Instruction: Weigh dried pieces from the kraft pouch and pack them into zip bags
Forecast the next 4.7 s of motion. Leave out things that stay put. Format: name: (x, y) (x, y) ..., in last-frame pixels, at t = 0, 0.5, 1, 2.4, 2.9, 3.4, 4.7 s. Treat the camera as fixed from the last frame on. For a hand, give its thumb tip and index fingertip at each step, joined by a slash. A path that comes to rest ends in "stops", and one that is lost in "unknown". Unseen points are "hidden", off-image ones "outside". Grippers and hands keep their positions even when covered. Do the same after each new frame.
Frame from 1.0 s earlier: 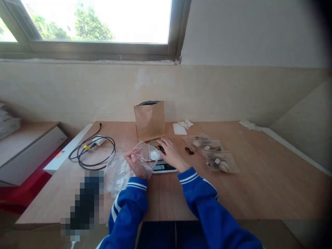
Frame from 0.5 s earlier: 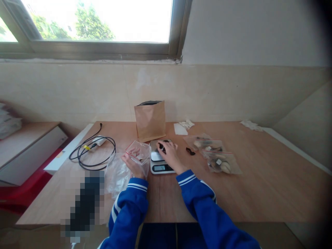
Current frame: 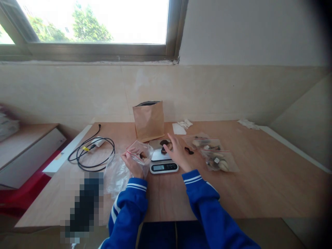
clear zip bag with dried pieces: (140, 154) (139, 154) (142, 154) (145, 155) (144, 155) (156, 164) (174, 174)
right hand: (164, 146)/(166, 135) (166, 148)/(163, 146) (169, 147)/(165, 144) (161, 144)/(158, 143) (156, 147)/(153, 146) (168, 161)/(165, 161) (194, 166)/(189, 164)

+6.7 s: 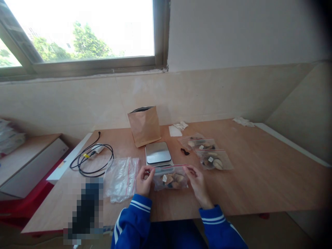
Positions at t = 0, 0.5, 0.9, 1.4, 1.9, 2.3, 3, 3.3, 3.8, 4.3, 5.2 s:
clear zip bag with dried pieces: (170, 178) (172, 176) (172, 178) (171, 179) (169, 180) (170, 177) (169, 182) (169, 182) (169, 182) (169, 182) (170, 185)
left hand: (154, 170)/(153, 170) (157, 170)/(155, 169) (158, 170)/(156, 169) (158, 171)/(156, 171) (162, 172)/(161, 172) (162, 169)/(161, 169) (162, 171)/(160, 172) (164, 173)/(163, 171) (164, 173)/(163, 173) (164, 173)/(163, 174) (167, 175)/(166, 174)
right hand: (185, 168)/(184, 168) (185, 168)/(184, 167) (184, 169)/(180, 169) (184, 168)/(181, 169) (179, 170)/(176, 168) (179, 167)/(176, 167) (176, 173)/(173, 171) (176, 173)/(174, 172) (176, 173)/(174, 172) (175, 174)/(174, 173) (175, 177)/(170, 176)

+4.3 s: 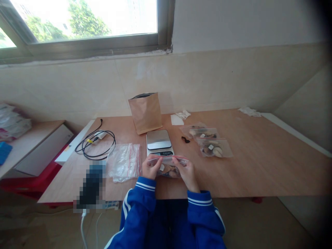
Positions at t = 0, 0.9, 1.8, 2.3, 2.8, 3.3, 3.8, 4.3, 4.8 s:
left hand: (163, 158)/(161, 159) (166, 160)/(165, 159) (167, 160)/(166, 160) (166, 161)/(165, 160) (169, 162)/(169, 160) (168, 161)/(166, 160) (163, 157)/(163, 160) unknown
right hand: (174, 159)/(172, 158) (173, 161)/(169, 161) (173, 161)/(172, 162) (171, 162)/(168, 157) (172, 162)/(170, 162) (170, 161)/(169, 161) (174, 157)/(168, 159) (177, 157)/(169, 154) (185, 153)/(173, 160)

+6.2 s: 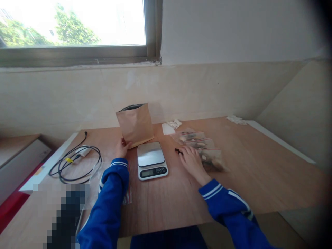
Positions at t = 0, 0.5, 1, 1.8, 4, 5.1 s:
kraft pouch with red label: (135, 125) (136, 134) (139, 132) (143, 135) (150, 149) (148, 148)
curled dark dried piece: (178, 151) (154, 152) (152, 152) (159, 153) hidden hidden
left hand: (132, 142)/(126, 138) (129, 148)/(125, 141) (131, 149)/(128, 142) (132, 150)/(130, 142) (131, 147)/(133, 144) (130, 147)/(131, 144)
right hand: (183, 154)/(179, 149) (155, 154)/(153, 153) (157, 155)/(154, 151) (165, 155)/(161, 152) unknown

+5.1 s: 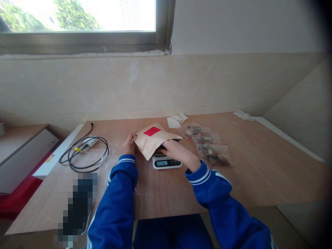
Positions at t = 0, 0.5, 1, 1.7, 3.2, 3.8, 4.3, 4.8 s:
kraft pouch with red label: (154, 140) (154, 139) (153, 136) (144, 126) (150, 134) (154, 140) (149, 136) (146, 129)
dark dried slice: hidden (163, 148) (162, 143) (166, 146) (169, 144) stops
brown dried slice: hidden hidden hidden hidden hidden hidden (153, 146) (157, 151)
right hand: (158, 150)/(151, 142) (162, 150)/(157, 148) (165, 145)/(160, 141) (167, 148)/(164, 144) (165, 137)/(157, 134) unknown

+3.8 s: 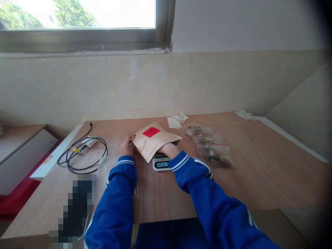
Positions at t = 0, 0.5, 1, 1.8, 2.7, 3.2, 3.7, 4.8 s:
kraft pouch with red label: (154, 140) (149, 136) (146, 129) (148, 133) (152, 141) (150, 138) (148, 130) (149, 134)
brown dried slice: hidden (152, 147) (157, 153) stops

